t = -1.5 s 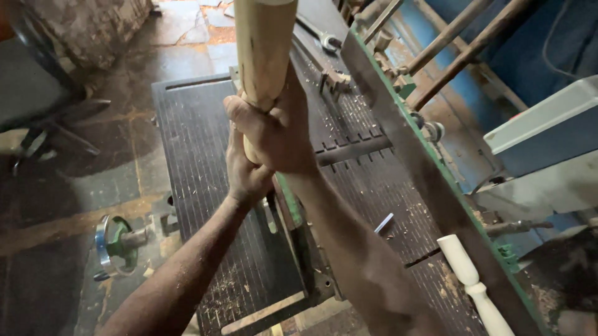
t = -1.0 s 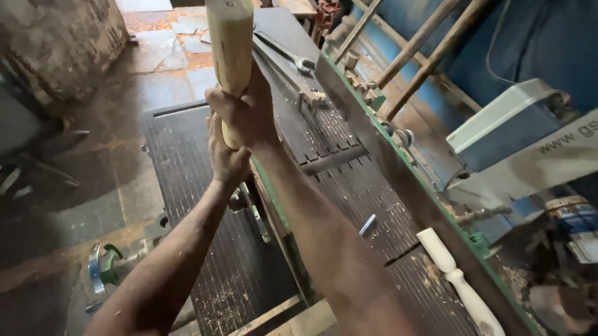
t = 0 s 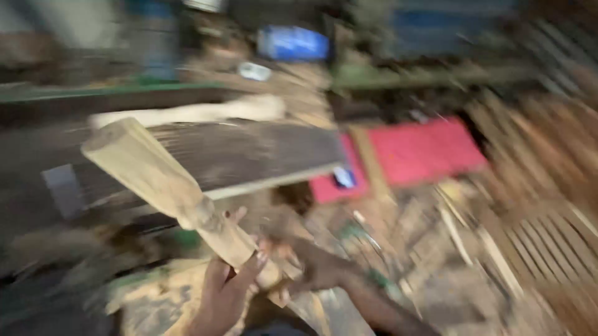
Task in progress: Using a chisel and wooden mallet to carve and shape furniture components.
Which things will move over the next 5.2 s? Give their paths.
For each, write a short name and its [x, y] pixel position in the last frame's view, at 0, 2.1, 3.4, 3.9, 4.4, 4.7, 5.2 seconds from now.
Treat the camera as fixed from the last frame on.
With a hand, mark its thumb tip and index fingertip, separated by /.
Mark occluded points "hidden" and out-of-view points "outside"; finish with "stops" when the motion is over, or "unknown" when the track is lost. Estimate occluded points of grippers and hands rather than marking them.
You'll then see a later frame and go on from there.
pale turned wooden leg with knots: [192, 113] [108, 194] outside outside outside outside outside
left hand: [265, 259]/[255, 238] [96, 185]/[55, 196] outside outside outside outside outside
right hand: [280, 299]/[270, 229] [249, 222]/[251, 206] outside outside outside outside outside

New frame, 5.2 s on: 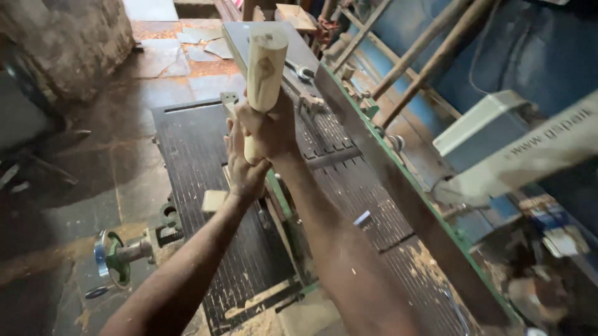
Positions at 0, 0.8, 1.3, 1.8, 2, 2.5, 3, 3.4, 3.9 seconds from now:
pale turned wooden leg with knots: [262, 98] hidden hidden outside outside outside [91, 251] outside outside
small wooden offcut block: [215, 201] [215, 201] [215, 201] [215, 201] [215, 201] [159, 211] hidden hidden hidden
right hand: [241, 107]/[246, 98] [369, 216]/[375, 201] [466, 122]/[470, 117] [445, 135]/[447, 100] [390, 159]/[398, 147] [156, 250]/[161, 224] outside outside unknown

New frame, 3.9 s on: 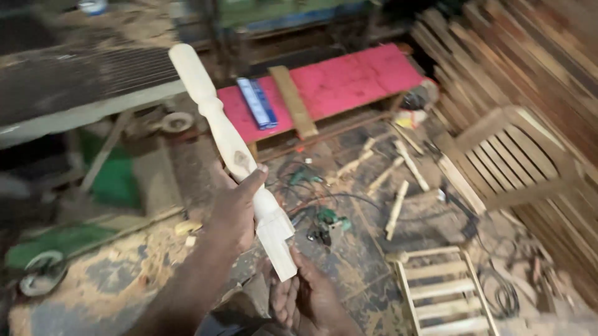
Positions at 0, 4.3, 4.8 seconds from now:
right hand: [300, 250]/[277, 272] [376, 179]/[371, 184] unknown

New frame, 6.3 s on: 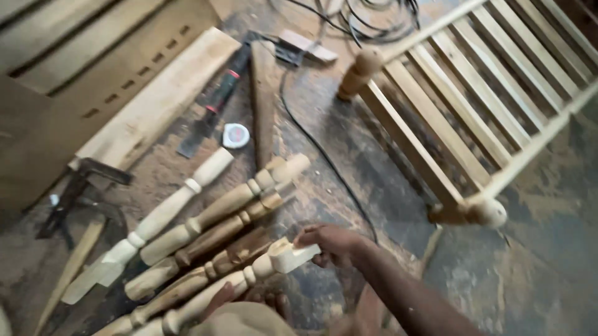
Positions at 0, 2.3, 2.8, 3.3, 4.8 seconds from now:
pale turned wooden leg with knots: [229, 289] [299, 243] stops
club-shaped wooden mallet: [263, 105] [263, 105] [266, 94] [319, 78] [400, 204]
chisel with red and black handle: [215, 105] [215, 105] [215, 105] [236, 81] [308, 195]
right hand: [296, 238]/[295, 243] [314, 231]/[320, 223] [257, 142]/[271, 134] [318, 130]/[333, 109] [369, 210]/[367, 209]

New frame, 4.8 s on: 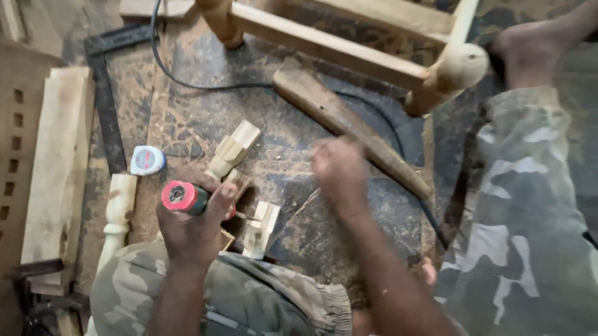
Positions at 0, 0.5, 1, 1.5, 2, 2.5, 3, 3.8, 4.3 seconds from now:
club-shaped wooden mallet: [348, 126] [325, 127] [247, 129] [246, 130] [243, 136] [318, 163] [388, 170] [401, 94] [365, 108]
chisel with red and black handle: [194, 200] [211, 221] [205, 230] [212, 233] [215, 231] [187, 223] [278, 140] [283, 149] [273, 147]
left hand: [230, 190]/[215, 191] [249, 212]/[235, 216] [244, 217]/[234, 217] [251, 219]/[242, 219] [255, 217]/[249, 221] [247, 207]/[232, 207] [314, 138]/[294, 147] [317, 149]/[298, 153] [310, 147]/[289, 152]
right hand: [317, 155]/[317, 154] [324, 156]/[352, 131] [257, 202]/[275, 59] [273, 221]/[272, 103] [303, 223]/[305, 110] [343, 247]/[340, 184] [374, 220]/[390, 176] [390, 152]/[403, 98] [380, 170]/[394, 114]

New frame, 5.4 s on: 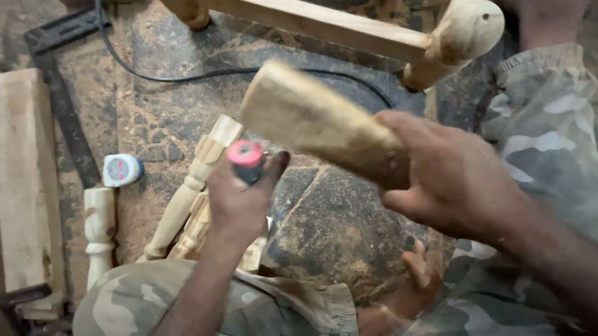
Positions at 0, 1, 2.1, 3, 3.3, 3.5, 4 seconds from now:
club-shaped wooden mallet: [346, 135] [119, 328] [163, 232] [224, 264] [226, 270] [279, 196] [393, 85]
chisel with red and black handle: [247, 163] hidden [202, 262] [189, 278] [181, 258] [174, 243] [254, 150]
left hand: [281, 159]/[273, 167] [248, 236]/[239, 224] [238, 239]/[232, 238] [237, 247]/[211, 224] [244, 244]/[212, 216] [228, 211]/[190, 198] [286, 149]/[268, 157]
right hand: [385, 190]/[384, 119] [208, 277]/[148, 237] [270, 267]/[256, 181] [273, 253]/[257, 210] [277, 245]/[255, 203] [300, 218]/[299, 155] [362, 124]/[397, 46]

